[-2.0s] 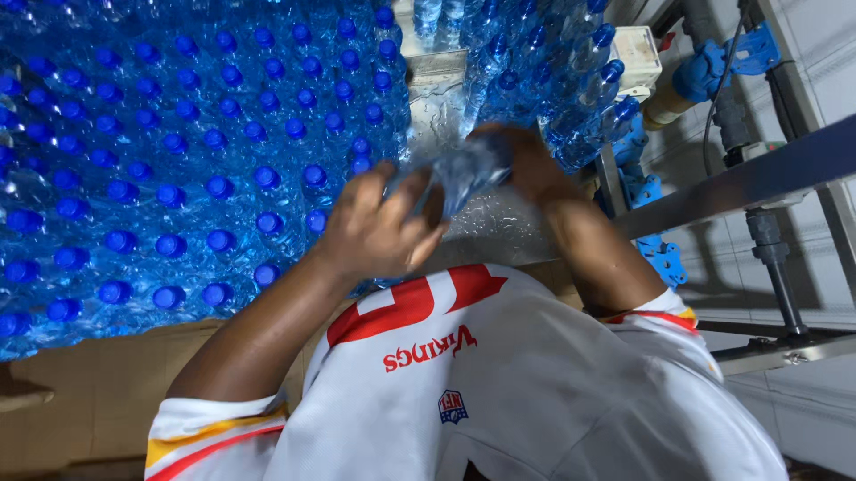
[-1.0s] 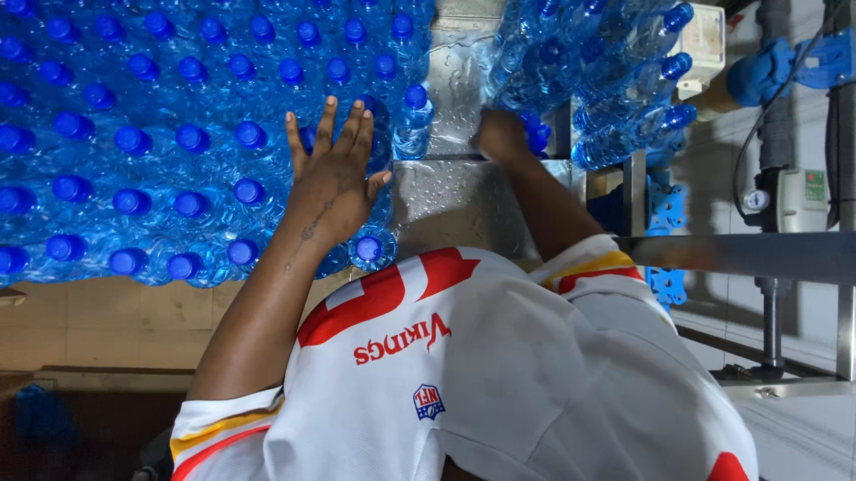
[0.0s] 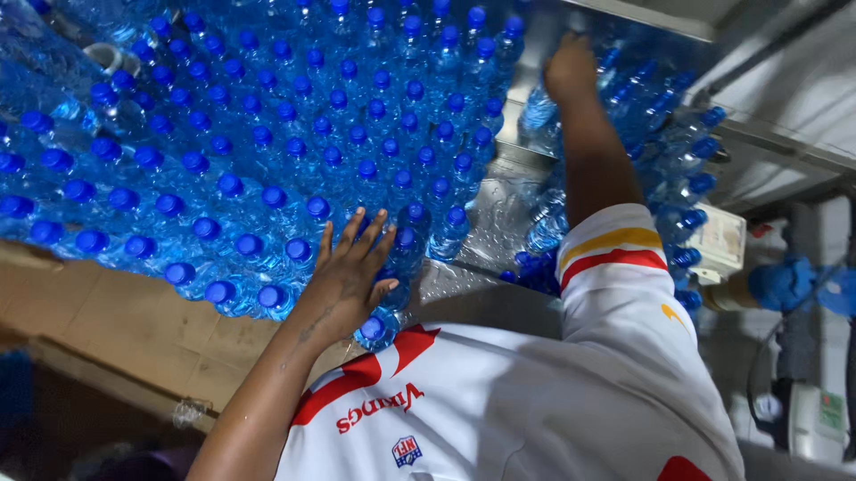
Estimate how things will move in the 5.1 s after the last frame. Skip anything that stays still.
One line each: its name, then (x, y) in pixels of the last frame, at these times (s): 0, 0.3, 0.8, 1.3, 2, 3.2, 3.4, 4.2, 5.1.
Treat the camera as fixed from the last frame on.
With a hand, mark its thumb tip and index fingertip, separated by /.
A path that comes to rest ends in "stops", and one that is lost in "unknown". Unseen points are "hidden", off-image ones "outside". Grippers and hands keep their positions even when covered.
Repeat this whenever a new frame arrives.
clear water bottle with blue cap: (543, 107) (546, 123) (403, 234) (401, 264) (414, 272) (467, 316) (467, 321) (487, 354) (503, 326)
left hand: (397, 284)/(396, 233) (386, 282)/(381, 223) (306, 205)/(341, 197) (331, 205)/(350, 215) (313, 250)/(359, 241) (494, 346)/(480, 289) (493, 342)/(484, 301) (489, 367)/(504, 333) (509, 346)/(514, 311)
right hand: (552, 60)/(564, 40) (560, 78)/(572, 61) (505, 202)/(475, 194) (489, 300)/(461, 254) (527, 247)/(503, 217) (476, 291)/(492, 290) (471, 305)/(492, 306) (495, 372)/(499, 360) (514, 336)/(515, 310)

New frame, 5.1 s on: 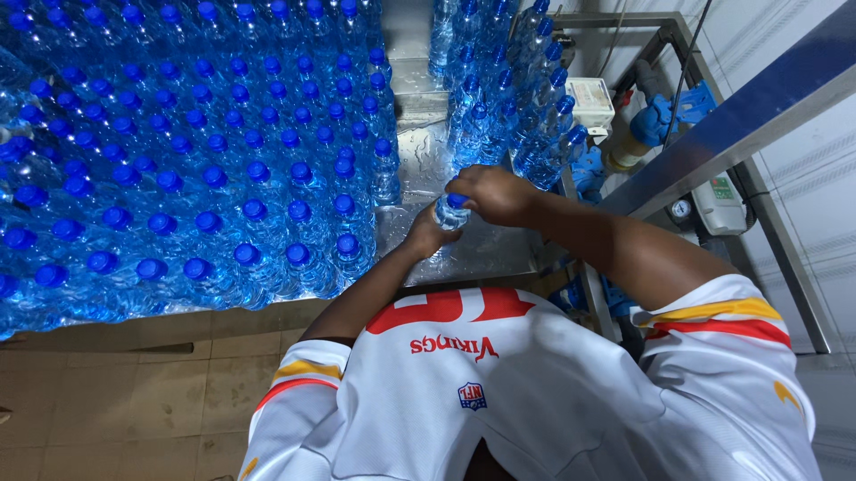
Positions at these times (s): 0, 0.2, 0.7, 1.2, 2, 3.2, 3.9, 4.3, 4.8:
blue bottle cap: (457, 199) (458, 192) (458, 183) (457, 190) (455, 198) (417, 176) (418, 166) hidden hidden
right hand: (459, 208)/(451, 189) (450, 213)/(453, 187) (443, 206)/(449, 178) (456, 211)/(442, 179) (448, 203)/(450, 195) (417, 185)/(413, 185) (418, 179)/(411, 165) (449, 199)/(439, 190) (445, 204)/(441, 194)

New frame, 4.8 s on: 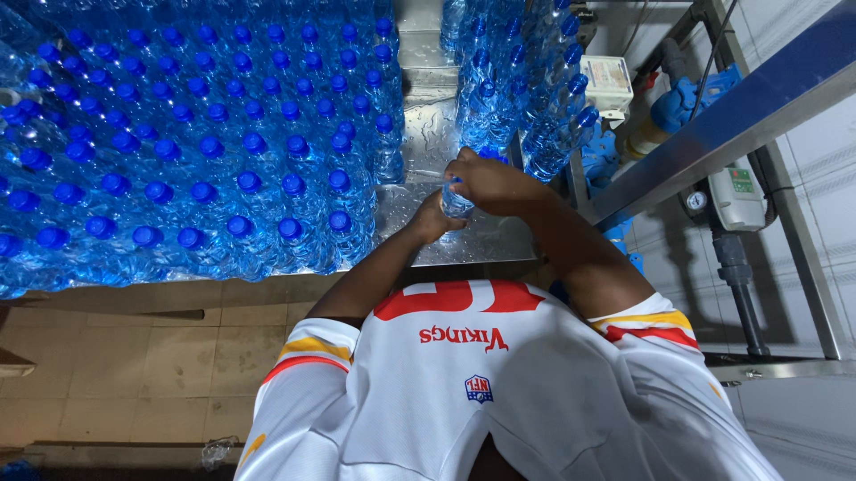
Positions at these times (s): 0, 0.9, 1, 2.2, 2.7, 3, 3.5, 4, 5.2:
clear water bottle with blue cap: (456, 202) (470, 184) (479, 164) (410, 169) (437, 152) (431, 168) (474, 150) (394, 169) (380, 183)
blue bottle cap: hidden hidden hidden hidden (517, 139) (505, 168) (560, 130) (397, 150) (373, 144)
left hand: (469, 225)/(465, 199) (417, 167)/(435, 158) (392, 137)/(428, 145) (346, 150)/(339, 153) (347, 122)/(363, 126) (364, 127)/(367, 137) (389, 132)/(392, 129) (370, 162)/(353, 140) (373, 166)/(368, 123)
right hand: (451, 187)/(447, 176) (513, 163)/(500, 142) (564, 134)/(539, 106) (505, 126)/(484, 133) (551, 155)/(525, 103) (535, 145)/(514, 127) (465, 155)/(467, 136) (380, 196)/(390, 161) (445, 181)/(448, 173)

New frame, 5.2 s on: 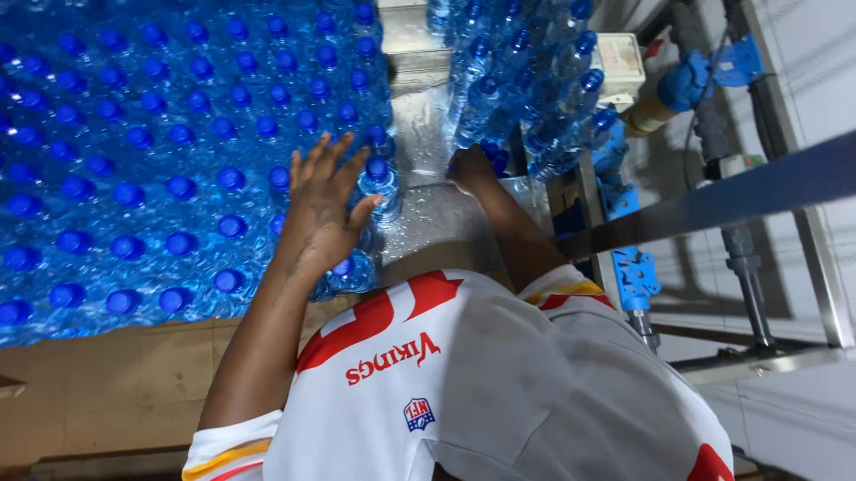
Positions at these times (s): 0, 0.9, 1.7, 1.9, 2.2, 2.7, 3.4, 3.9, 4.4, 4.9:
clear water bottle with blue cap: (571, 147) (560, 152) (498, 177) (416, 199) (397, 194) (379, 188) (365, 192) (406, 213) outside outside
blue bottle cap: hidden hidden (557, 159) (542, 229) (487, 202) (475, 184) (461, 190) (443, 215) outside outside
left hand: (381, 200)/(371, 151) (366, 233)/(364, 182) (319, 183)/(330, 156) (269, 122)/(343, 123) (327, 201)/(330, 160) (279, 157)/(295, 159) (275, 152)/(295, 165) (405, 257)/(388, 235) (395, 205)/(362, 148) (386, 216)/(368, 167)
right hand: (444, 175)/(446, 166) (610, 90)/(640, 68) (553, 140)/(566, 137) (527, 168)/(544, 170) (500, 113)/(467, 105) (474, 155)/(447, 129) (461, 171)/(444, 137) (426, 147)/(427, 161) outside outside

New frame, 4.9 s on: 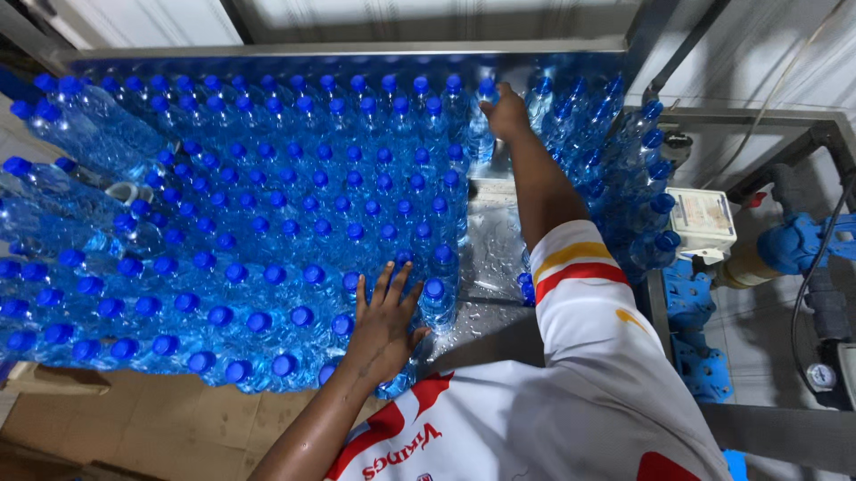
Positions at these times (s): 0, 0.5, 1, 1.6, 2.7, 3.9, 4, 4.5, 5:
clear water bottle with blue cap: hidden (554, 129) (554, 129) (557, 123) (409, 332) (380, 365) (379, 367) (403, 421) (407, 419)
blue bottle cap: hidden hidden (488, 251) hidden (480, 362) (458, 376) (456, 381) (467, 449) (497, 429)
left hand: (428, 332)/(422, 285) (426, 328)/(421, 283) (427, 326)/(422, 283) (431, 322)/(428, 279) (353, 283)/(381, 269) (356, 309)/(352, 294) (361, 320)/(350, 304) (405, 388)/(383, 353) (402, 383)/(388, 372)
right hand: (480, 104)/(494, 87) (503, 277)/(501, 269) (487, 245)/(497, 231) (556, 108)/(561, 94) (505, 234)/(481, 222) (502, 227)/(493, 229) (488, 239)/(478, 235) (494, 253)/(483, 255) (526, 260)/(470, 253)

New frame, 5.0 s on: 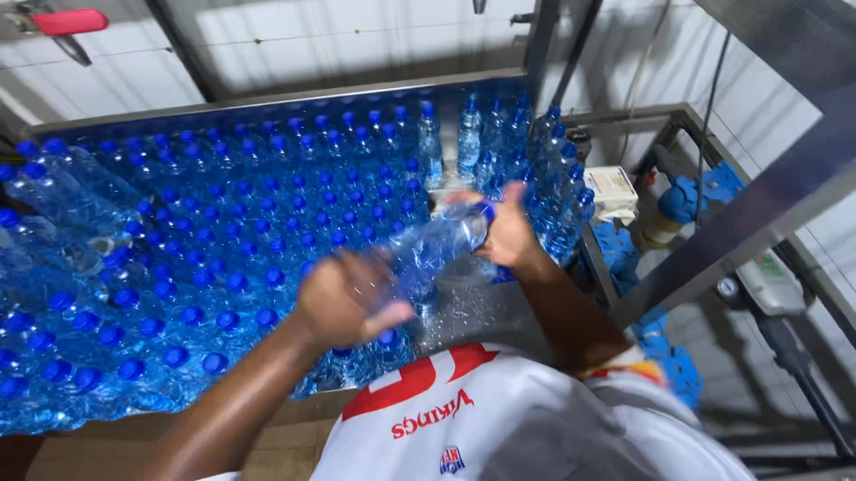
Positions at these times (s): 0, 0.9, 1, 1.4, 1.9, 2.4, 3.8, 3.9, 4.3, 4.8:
clear water bottle with blue cap: (428, 251) (422, 142) (417, 141) (417, 151) stops
clear water bottle with blue cap: (469, 135) (469, 135) (469, 135) (469, 135) (469, 135) (469, 135) (394, 239) (396, 242) (377, 254) (381, 251)
blue bottle cap: (487, 211) (418, 121) (413, 120) (414, 127) stops
blue bottle cap: hidden hidden hidden hidden hidden hidden hidden (434, 212) (425, 223) (432, 233)
left hand: (410, 308)/(396, 305) (417, 300)/(397, 267) (418, 299)/(398, 267) (416, 313)/(400, 273) (410, 313)/(397, 277) (415, 312)/(401, 275) (344, 257)/(339, 247) (358, 266)/(342, 252) (301, 260)/(313, 260) (312, 258)/(316, 257)
right hand: (486, 205)/(442, 214) (417, 168)/(428, 160) (420, 168)/(427, 158) (461, 266)/(459, 254) (477, 283)/(483, 281) (464, 131)/(460, 129) (431, 195)/(403, 195) (429, 186)/(404, 191) (421, 208)/(420, 194) (432, 208)/(419, 205)

